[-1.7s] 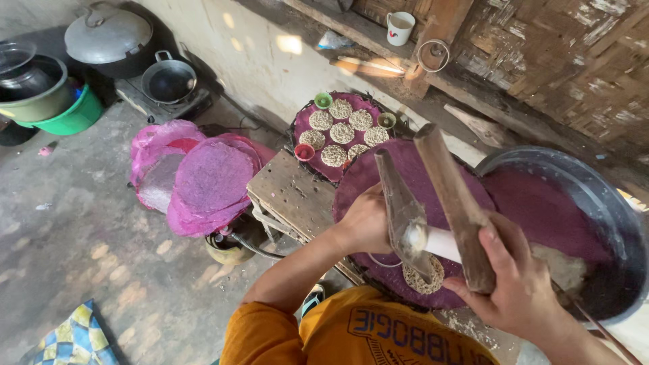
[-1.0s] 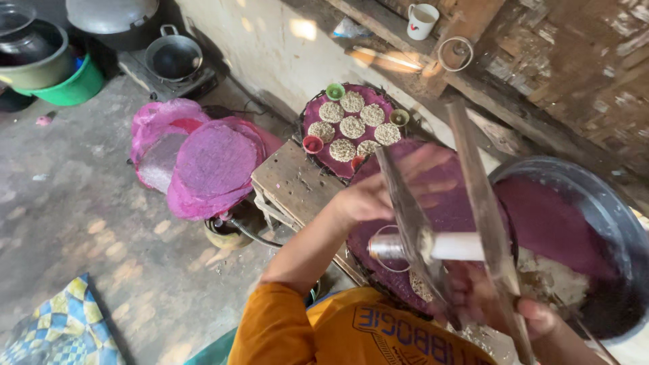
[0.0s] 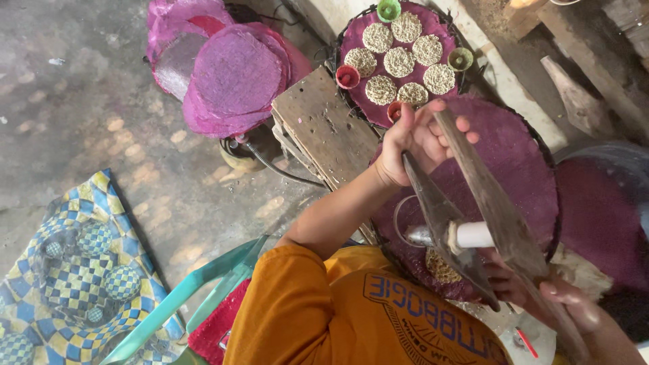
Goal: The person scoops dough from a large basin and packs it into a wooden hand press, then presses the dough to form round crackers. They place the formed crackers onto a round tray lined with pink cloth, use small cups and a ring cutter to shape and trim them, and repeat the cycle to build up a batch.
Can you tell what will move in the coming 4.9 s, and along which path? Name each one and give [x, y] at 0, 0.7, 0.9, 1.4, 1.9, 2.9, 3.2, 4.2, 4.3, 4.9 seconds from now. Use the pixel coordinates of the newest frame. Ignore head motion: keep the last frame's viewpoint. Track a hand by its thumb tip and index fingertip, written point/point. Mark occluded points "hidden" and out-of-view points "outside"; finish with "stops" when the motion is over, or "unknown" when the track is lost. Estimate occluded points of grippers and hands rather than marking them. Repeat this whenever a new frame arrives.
wooden press plunger with white piston: [510, 231] [513, 216] [504, 233] [482, 224] [517, 193] [384, 143] [371, 138] [463, 146] [478, 148] [472, 160]
wooden press handle with metal barrel: [446, 231] [466, 217] [459, 232] [446, 222] [471, 186] [389, 187] [380, 185] [424, 148] [436, 154] [439, 166]
white ring cutter: [417, 221] [417, 221] [417, 221] [417, 221] [417, 221] [412, 218] [412, 218] [410, 170] stops
left hand: [401, 107]/[438, 114] [425, 86]/[452, 97] [416, 104]/[441, 117] [402, 93]/[422, 107] [455, 214]/[474, 165] [396, 174]/[407, 157] [387, 161]/[397, 147] [421, 175]/[434, 133] [413, 119]/[451, 80] [374, 32]/[425, 25]
right hand: [542, 286]/[488, 257] [540, 272]/[508, 248] [533, 296]/[501, 268] [502, 282]/[484, 232] [523, 266]/[495, 213] [436, 209]/[442, 212] [435, 211]/[441, 214] [491, 188]/[433, 195] [503, 184]/[444, 193] [501, 171]/[467, 191]

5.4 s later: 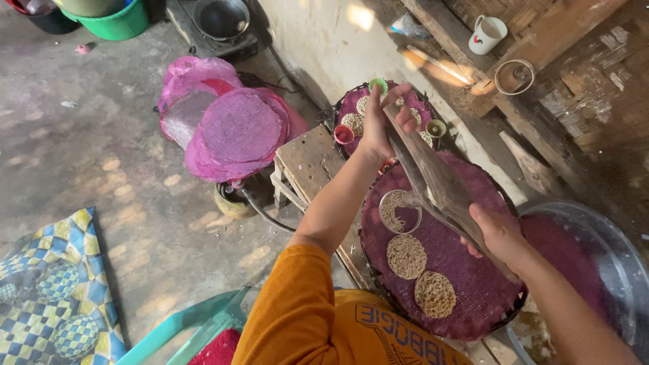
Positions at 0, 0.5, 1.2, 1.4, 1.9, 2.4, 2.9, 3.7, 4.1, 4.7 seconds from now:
wooden press plunger with white piston: [446, 190] [432, 207] [432, 196] [432, 196] [441, 195] [472, 203] [485, 221] [460, 204] [302, 207] [287, 228]
wooden press handle with metal barrel: [423, 198] [413, 211] [414, 202] [415, 201] [424, 198] [449, 204] [462, 219] [437, 204] [322, 247] [310, 276]
left hand: [374, 79]/[411, 84] [365, 101]/[400, 113] [373, 82]/[410, 93] [371, 80]/[418, 85] [400, 180]/[394, 186] [396, 199]/[391, 194] [397, 221]/[392, 209] [401, 220]/[403, 169] [329, 199]/[319, 181] [321, 233]/[317, 210]
right hand: [476, 207]/[464, 233] [462, 228]/[455, 257] [460, 220]/[448, 237] [460, 218]/[449, 239] [469, 223]/[450, 252] [492, 234]/[459, 252] [504, 255]/[465, 271] [477, 241]/[439, 256] [414, 205]/[415, 206] [412, 206]/[415, 208]

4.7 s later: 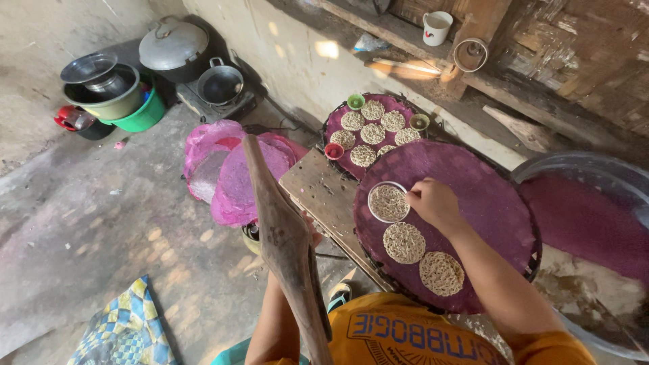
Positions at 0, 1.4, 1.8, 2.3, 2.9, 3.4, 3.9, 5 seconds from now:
wooden press plunger with white piston: [284, 235] [332, 246] [335, 250] [433, 235] outside outside [569, 287] [554, 295]
wooden press handle with metal barrel: [313, 274] [352, 296] [356, 297] [453, 278] [575, 256] [551, 210] [499, 247] [557, 263]
white ring cutter: [388, 202] [476, 263] [472, 259] [484, 254] stops
long wooden spatula: [619, 326] [619, 326] [619, 326] [619, 326] hidden hidden outside outside
left hand: [313, 232]/[308, 214] [364, 249]/[360, 228] [365, 253]/[362, 232] [437, 257]/[422, 230] [527, 254]/[541, 243] [572, 221]/[610, 207] [512, 228]/[540, 241] [546, 273]/[560, 249]
right hand: [408, 193]/[413, 196] [499, 255]/[502, 255] [495, 249]/[499, 248] [507, 225]/[512, 194] outside outside [626, 308]/[603, 297] outside

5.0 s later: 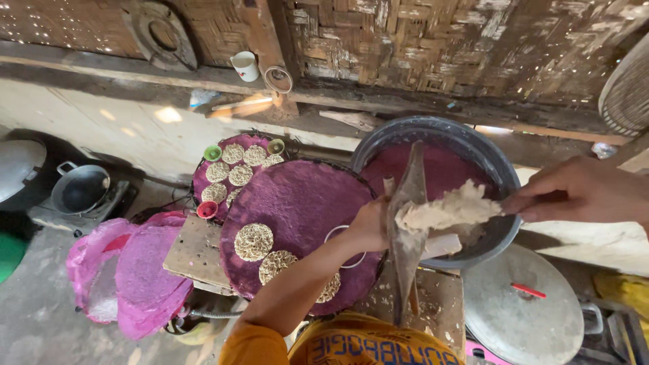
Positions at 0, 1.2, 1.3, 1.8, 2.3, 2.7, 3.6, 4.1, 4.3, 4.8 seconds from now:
wooden press plunger with white piston: [418, 249] [424, 246] [416, 242] [408, 243] [408, 249] [409, 246] [411, 235] [423, 224] [441, 241] [434, 231]
wooden press handle with metal barrel: [408, 221] [410, 207] [402, 202] [420, 208] [397, 199] [395, 190] [394, 180] [407, 176] [430, 189] [421, 189]
long wooden spatula: [512, 205] [488, 184] [486, 182] [493, 189] [516, 170] [520, 194] [525, 196] [483, 224] [493, 205] [490, 203]
left hand: [404, 234]/[405, 209] [409, 211]/[405, 194] [403, 204]/[400, 186] [415, 214]/[414, 199] [406, 201]/[407, 180] [404, 202]/[404, 179] [408, 184]/[408, 168] [417, 178]/[410, 163] [427, 185]/[419, 165] [421, 187]/[414, 169]
right hand: [526, 215]/[507, 202] [484, 201]/[472, 187] [509, 193]/[499, 180] [491, 201]/[494, 192] [511, 180]/[534, 170] [510, 206]/[518, 187] [541, 213]/[528, 193] [487, 230]/[488, 223] [487, 210]/[502, 205] [475, 208]/[485, 204]

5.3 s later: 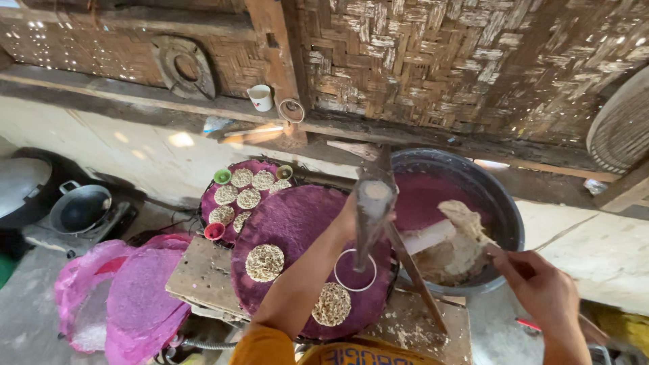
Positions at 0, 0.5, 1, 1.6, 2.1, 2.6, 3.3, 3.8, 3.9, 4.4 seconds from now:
wooden press plunger with white piston: [404, 245] [414, 270] [418, 238] [387, 250] [390, 239] [425, 232] [398, 249] [406, 241] [413, 249] [385, 251]
wooden press handle with metal barrel: [375, 198] [351, 225] [352, 266] [352, 256] [353, 245] [381, 267] [376, 266] [384, 254] [389, 259] [361, 259]
long wooden spatula: [504, 259] [510, 300] stops
left hand: [387, 194]/[397, 186] [357, 244]/[375, 198] [353, 284]/[357, 243] [359, 266]/[358, 243] [363, 266]/[363, 227] [355, 196]/[351, 143] [295, 186]/[315, 183] [308, 175]/[324, 177] [314, 181]/[330, 184] [295, 185]/[312, 189]
right hand: [496, 267]/[504, 263] [440, 277]/[394, 270] [430, 251]/[404, 233] [382, 302]/[397, 246] [442, 288]/[394, 253] [472, 266]/[422, 284] [433, 271]/[423, 286] [436, 265]/[429, 267] [444, 273]/[438, 275] [407, 281]/[406, 269]

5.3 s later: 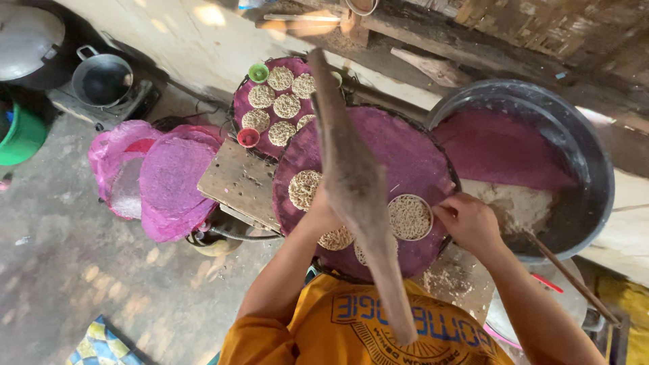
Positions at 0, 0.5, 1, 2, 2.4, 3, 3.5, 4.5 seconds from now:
wooden press plunger with white piston: [357, 188] [315, 196] [315, 197] [315, 196] [307, 202] [412, 166] [416, 171] [411, 181]
wooden press handle with metal barrel: [382, 239] [358, 265] [357, 264] [362, 281] [355, 283] [381, 174] [393, 185] [389, 188]
white ring cutter: [409, 217] [408, 215] [409, 218] [372, 193] stops
left hand: [373, 207]/[369, 177] [345, 211]/[350, 183] [345, 210]/[351, 185] [340, 219]/[345, 191] [332, 224]/[328, 189] [382, 188]/[379, 156] [302, 96]/[339, 79] [312, 103]/[337, 99]
right hand: [434, 209]/[440, 206] [430, 211]/[437, 211] [432, 213]/[440, 210] [393, 184]/[399, 184] [388, 186]/[395, 185] [442, 192]/[408, 212] [451, 182]/[439, 214] [440, 190]/[444, 215]

